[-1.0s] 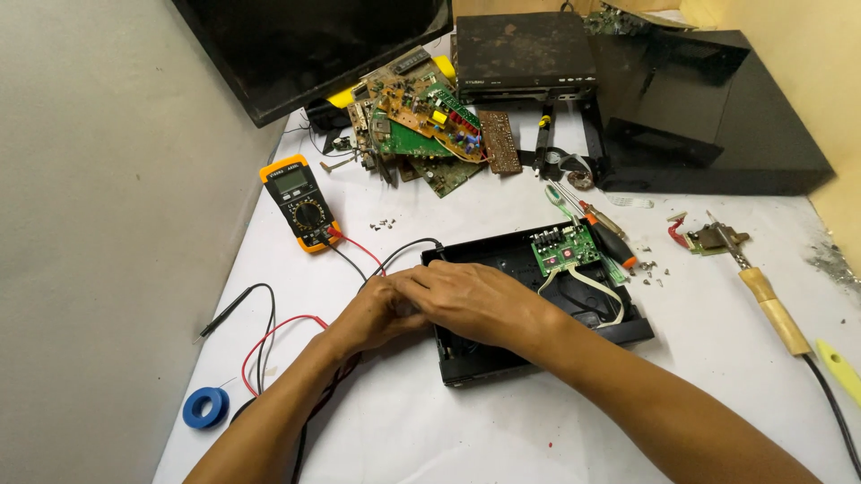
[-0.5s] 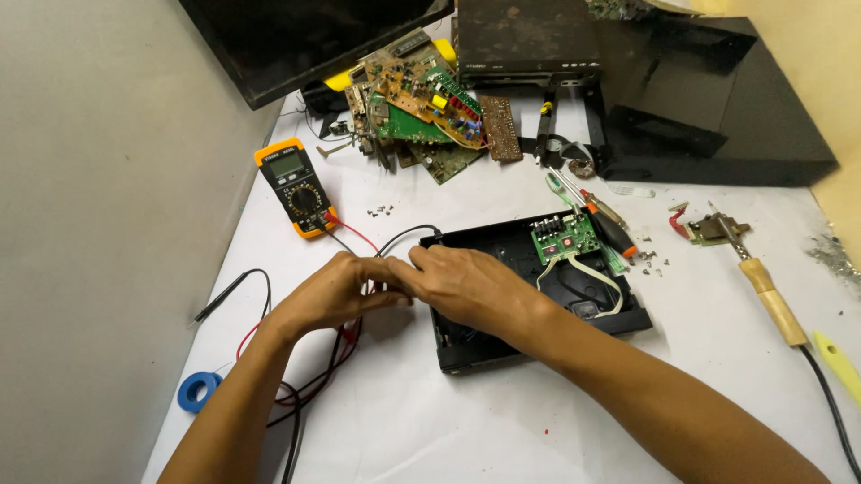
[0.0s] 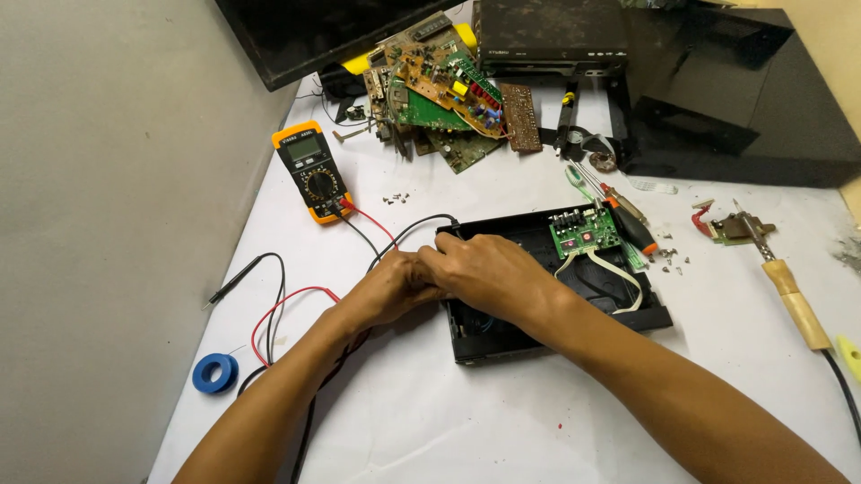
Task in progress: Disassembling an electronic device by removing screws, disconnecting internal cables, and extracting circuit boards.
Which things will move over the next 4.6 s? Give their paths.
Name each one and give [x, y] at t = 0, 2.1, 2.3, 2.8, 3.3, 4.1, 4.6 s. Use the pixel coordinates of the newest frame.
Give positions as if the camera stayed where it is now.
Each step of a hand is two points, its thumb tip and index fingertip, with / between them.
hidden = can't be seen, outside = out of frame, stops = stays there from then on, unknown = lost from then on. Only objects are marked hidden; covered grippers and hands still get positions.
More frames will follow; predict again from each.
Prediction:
right hand: [440, 262]/[440, 259] [441, 266]/[459, 264] [437, 271]/[455, 268] [434, 271]/[458, 269] [438, 271]/[459, 270] [445, 286]/[443, 265] [436, 291]/[447, 266]

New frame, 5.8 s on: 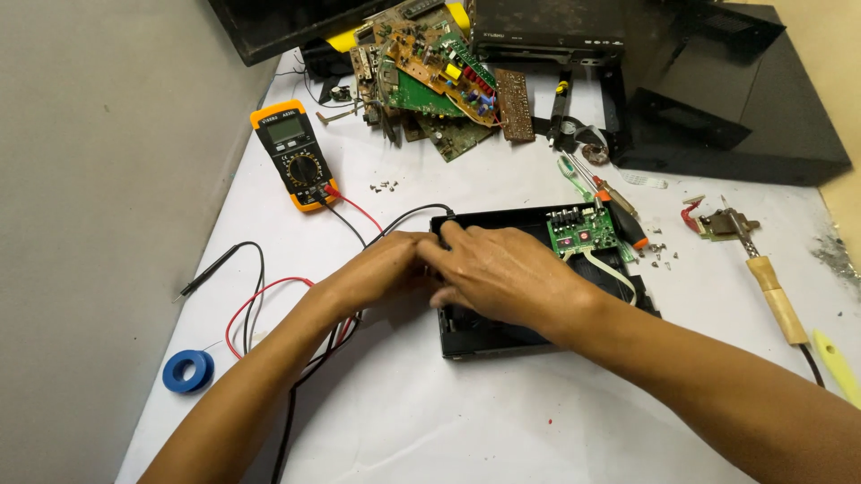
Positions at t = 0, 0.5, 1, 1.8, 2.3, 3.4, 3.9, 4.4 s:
small yellow power circuit board: hidden hidden hidden [488, 264] [498, 260] [553, 243] stops
stubby black screwdriver: hidden hidden hidden [568, 277] [572, 311] [642, 348] stops
left hand: [429, 281]/[431, 275] [434, 284]/[437, 278] [438, 287]/[438, 284] [452, 290]/[457, 285] [452, 289]/[459, 281] [534, 360]/[529, 351] [520, 321]/[515, 321] [517, 319]/[513, 317]
right hand: [436, 292]/[431, 258] [444, 288]/[441, 266] [465, 278]/[462, 265] [566, 284]/[566, 271] [556, 322]/[555, 311] [557, 355]/[548, 344] [677, 248]/[682, 247] [592, 254]/[619, 255]

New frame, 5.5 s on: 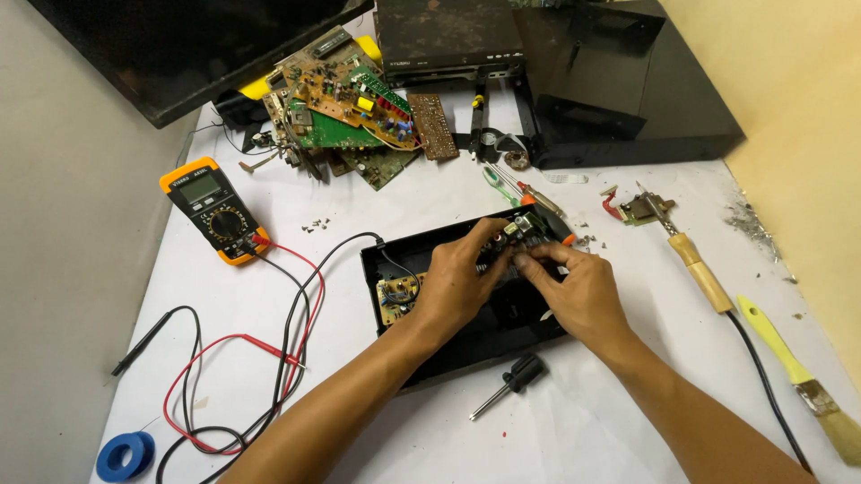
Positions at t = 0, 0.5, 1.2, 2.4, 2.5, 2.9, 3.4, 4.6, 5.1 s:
small green circuit board: [518, 233] [525, 234] [522, 237] [489, 216] [481, 214] [486, 217] [509, 228] [492, 242] [610, 274]
small yellow power circuit board: [401, 298] [401, 298] [401, 298] [401, 298] [401, 298] [401, 298] [401, 298] [401, 298] [418, 291]
left hand: [508, 253]/[511, 223] [504, 256]/[513, 226] [506, 261]/[510, 231] [488, 233]/[486, 216] [482, 227]/[477, 207] [487, 235]/[484, 205] [499, 247]/[506, 218] [504, 242]/[491, 227] [421, 311]/[422, 269]
right hand: [517, 254]/[519, 259] [519, 257]/[521, 263] [521, 248]/[523, 270] [513, 259]/[514, 282] [514, 257]/[515, 272] [493, 263]/[504, 261] [494, 259]/[506, 268] [515, 259]/[518, 238] [619, 274]/[621, 249]

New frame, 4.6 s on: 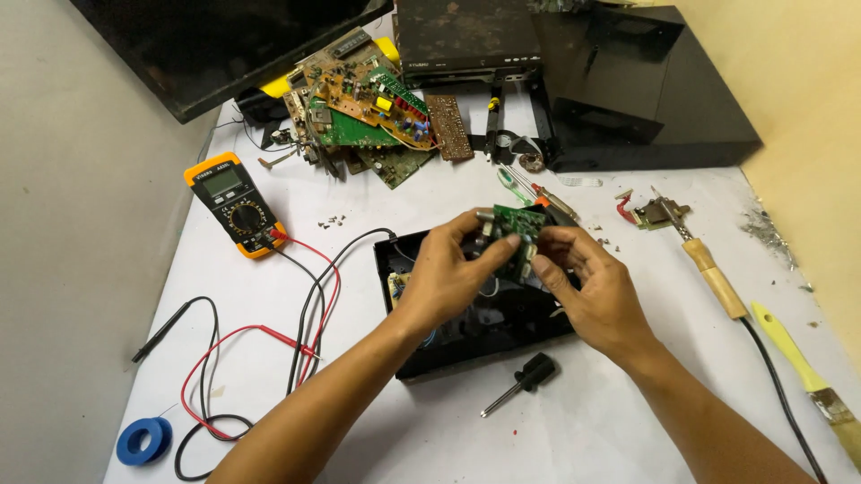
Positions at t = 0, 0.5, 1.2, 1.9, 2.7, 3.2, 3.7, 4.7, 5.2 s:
small green circuit board: [511, 239] [626, 275] [632, 326] stops
small yellow power circuit board: [400, 288] [433, 287] [424, 289] [417, 294] [412, 298] [417, 278] [406, 279] stops
left hand: [521, 242]/[507, 226] [436, 308]/[437, 267] [401, 300]/[403, 282] [392, 288]/[397, 276] [400, 272]/[401, 263] [416, 300]/[399, 244] [416, 304]/[384, 255] [416, 308]/[386, 260] [416, 308]/[396, 264]
right hand: [531, 259]/[533, 238] [634, 276]/[635, 252] [604, 280]/[602, 263] [456, 302]/[447, 271] [411, 276]/[404, 247] [421, 248]/[419, 242] [403, 264]/[403, 252] [426, 255]/[403, 252] [395, 279]/[413, 272]

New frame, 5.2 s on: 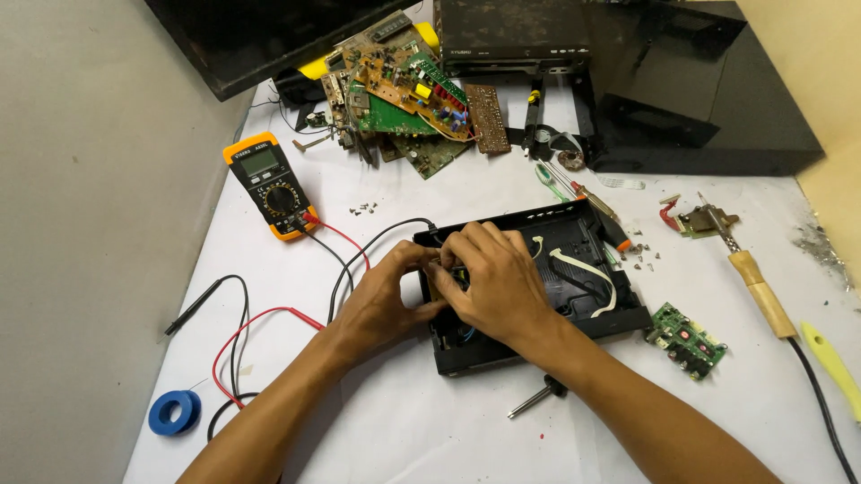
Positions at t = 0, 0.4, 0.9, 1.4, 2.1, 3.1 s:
small yellow power circuit board: [445, 280] [440, 278] [438, 277] [422, 266] [436, 254] hidden
left hand: [448, 304]/[431, 258] [447, 304]/[432, 258] [446, 303]/[427, 260] [406, 286]/[383, 225] [414, 267]/[390, 219] [424, 252]/[419, 243]
right hand: [430, 273]/[449, 268] [433, 277]/[446, 272] [440, 271]/[449, 275] [460, 266]/[469, 263] [449, 288]/[447, 233] [608, 275]/[622, 245]

